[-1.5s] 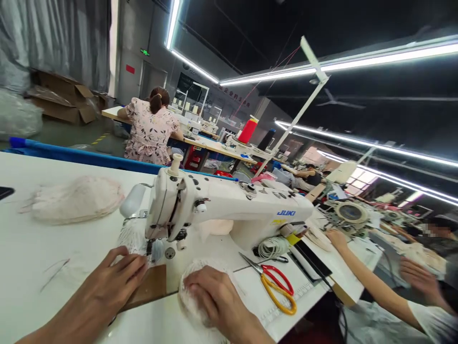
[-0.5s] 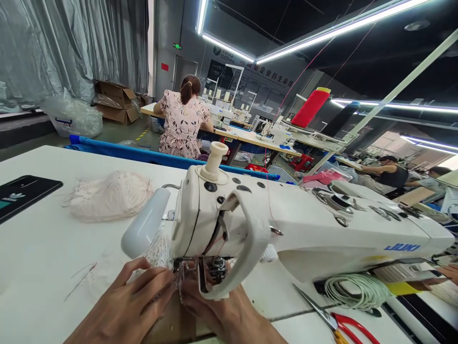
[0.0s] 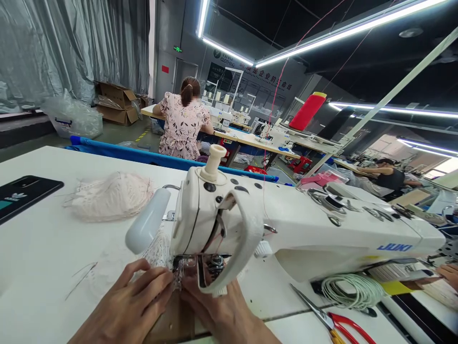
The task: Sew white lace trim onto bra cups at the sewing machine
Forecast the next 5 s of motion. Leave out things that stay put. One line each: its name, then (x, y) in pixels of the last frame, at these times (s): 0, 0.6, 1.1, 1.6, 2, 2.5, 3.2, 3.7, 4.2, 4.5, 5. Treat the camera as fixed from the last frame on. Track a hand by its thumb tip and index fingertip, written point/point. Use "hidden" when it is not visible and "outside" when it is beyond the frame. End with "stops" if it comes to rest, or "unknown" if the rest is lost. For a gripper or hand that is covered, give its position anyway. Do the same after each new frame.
white lace bra cup: (192, 273) (191, 272) (192, 270) (191, 271) (192, 271) (191, 270) (198, 272) (199, 271) (197, 274) (202, 273) (203, 271)
left hand: (164, 300)/(180, 291) (166, 303)/(179, 291) (172, 296)/(178, 291) (173, 295)/(174, 288) (177, 297)/(176, 293) (175, 292)/(177, 290) (174, 294)/(179, 291) (170, 292)/(176, 292) stops
right hand: (187, 285)/(184, 282) (191, 287)/(181, 278) (186, 287)/(180, 278) (193, 289)/(180, 284) (190, 287)/(180, 283) (190, 288)/(179, 283) (189, 289)/(176, 284) (189, 289)/(179, 286) (201, 277)/(191, 276) (184, 286)/(179, 284) (180, 287)/(170, 283)

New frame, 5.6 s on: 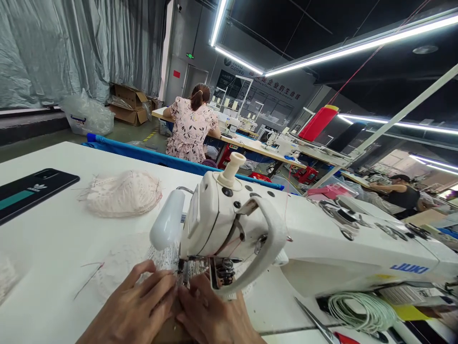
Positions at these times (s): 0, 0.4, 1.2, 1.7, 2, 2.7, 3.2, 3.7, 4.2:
white lace bra cup: (202, 273) (207, 274) (215, 277) stops
right hand: (181, 300)/(181, 289) (181, 301)/(181, 288) (194, 295)/(189, 281) (192, 298)/(185, 289) (191, 297)/(185, 287) (192, 297)/(186, 289) (197, 294)/(185, 288) (194, 301)/(184, 289) (193, 301)/(184, 290)

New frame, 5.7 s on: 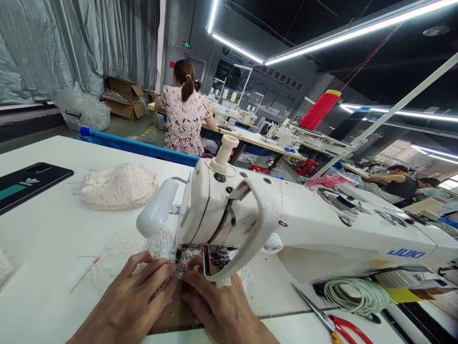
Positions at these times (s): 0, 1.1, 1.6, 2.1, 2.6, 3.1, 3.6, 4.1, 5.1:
white lace bra cup: (213, 268) (214, 267) (217, 267) (221, 267) (230, 266) (243, 263) (248, 275) stops
white lace bra cup: (126, 255) (126, 255) (126, 255) (126, 255) (126, 255) (122, 253) outside outside (184, 296)
left hand: (171, 282)/(181, 284) (174, 281)/(182, 280) (173, 282)/(180, 284) (166, 287)/(179, 285) (169, 280)/(178, 275) (141, 260)/(162, 253) (139, 304)/(172, 268) (155, 327)/(167, 319) (161, 297)/(178, 290)
right hand: (189, 290)/(182, 280) (189, 290)/(183, 281) (192, 283)/(186, 276) (181, 293)/(179, 275) (176, 290)/(183, 270) (204, 276)/(218, 287) (198, 306)/(196, 290) (184, 308)/(189, 313) (165, 333)/(184, 278)

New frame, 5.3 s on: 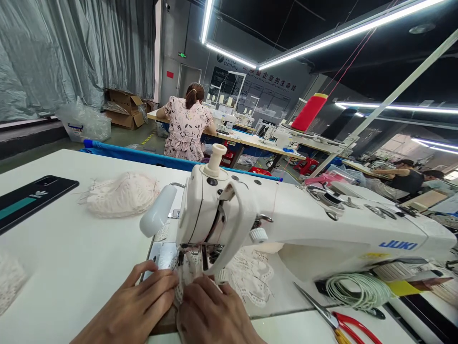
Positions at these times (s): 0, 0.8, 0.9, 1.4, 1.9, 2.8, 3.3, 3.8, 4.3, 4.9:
white lace bra cup: (192, 287) (194, 285) (193, 284) (197, 290) (193, 283) (194, 279) (195, 275) (190, 266) (196, 270) (194, 269)
left hand: (165, 299)/(183, 296) (171, 304)/(188, 290) (174, 303)/(188, 291) (167, 291)/(184, 292) (164, 288)/(186, 288) (172, 296)/(186, 288) (176, 298)/(186, 292) (174, 285)/(185, 275) (172, 283)/(187, 273) (170, 278)/(183, 272)
right hand: (187, 302)/(190, 316) (181, 324)/(192, 334) (183, 325)/(188, 325) (210, 300)/(220, 320) (194, 304)/(188, 312) (186, 312)/(196, 322) (187, 317)/(191, 320) outside/(184, 271) (191, 302)/(186, 306) (183, 302)/(184, 305)

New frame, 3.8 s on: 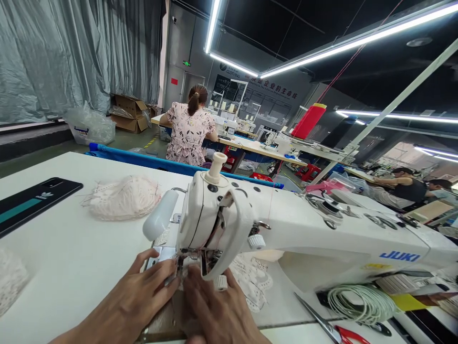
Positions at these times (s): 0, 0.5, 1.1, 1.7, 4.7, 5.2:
left hand: (173, 291)/(184, 281) (170, 289)/(185, 279) (169, 284)/(182, 278) (160, 288)/(179, 278) unknown
right hand: outside/(183, 277) (189, 309)/(183, 314) (180, 308)/(182, 312) (188, 303)/(187, 298) unknown

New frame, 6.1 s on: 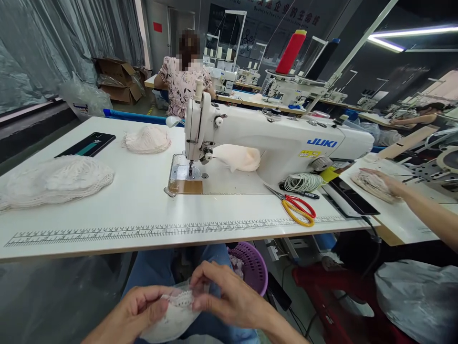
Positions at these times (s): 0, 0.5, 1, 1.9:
white lace bra cup: (174, 313) (176, 325) (168, 326) outside
left hand: (173, 297)/(187, 295) (175, 308)/(178, 326) (165, 318)/(165, 331) outside
right hand: (191, 303)/(192, 289) outside/(169, 286) (178, 336)/(180, 313) outside

